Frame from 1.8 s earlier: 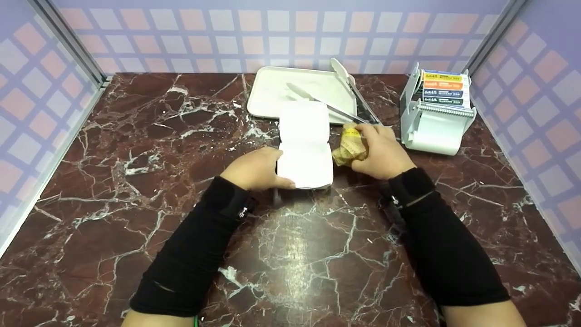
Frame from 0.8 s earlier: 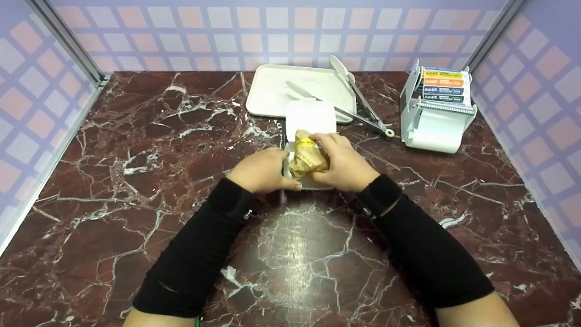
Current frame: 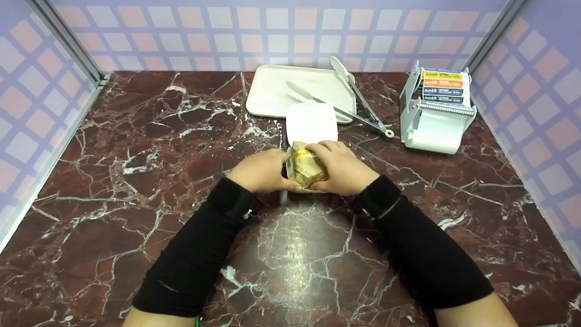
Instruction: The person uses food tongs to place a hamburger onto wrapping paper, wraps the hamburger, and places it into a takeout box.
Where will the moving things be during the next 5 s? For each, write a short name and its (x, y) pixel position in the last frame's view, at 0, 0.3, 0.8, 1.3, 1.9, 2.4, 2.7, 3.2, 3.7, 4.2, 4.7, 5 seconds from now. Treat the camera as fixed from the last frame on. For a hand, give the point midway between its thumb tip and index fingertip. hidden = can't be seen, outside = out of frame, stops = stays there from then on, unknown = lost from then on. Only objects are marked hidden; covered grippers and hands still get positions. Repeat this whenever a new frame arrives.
left hand: (295, 173) (296, 171) (298, 164) (302, 163) (299, 161) (297, 156) (297, 155) (296, 155) (296, 155) (296, 155) (292, 151) (285, 143)
right hand: (305, 164) (305, 168) (309, 167) (320, 167) (316, 164) (321, 142) (334, 128) (332, 128) (332, 127) (334, 126) (330, 124) (328, 128)

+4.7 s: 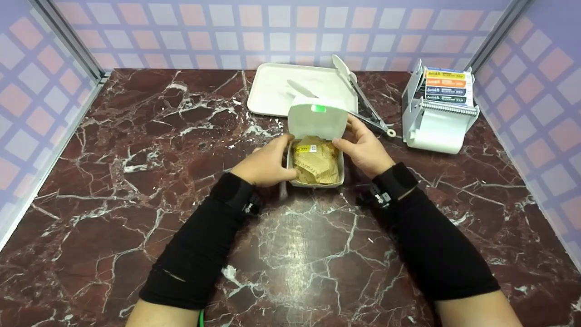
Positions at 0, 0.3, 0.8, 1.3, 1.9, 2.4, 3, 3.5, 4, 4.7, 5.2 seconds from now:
right hand: (332, 124) (330, 128) (324, 148) (323, 151) (322, 152) stops

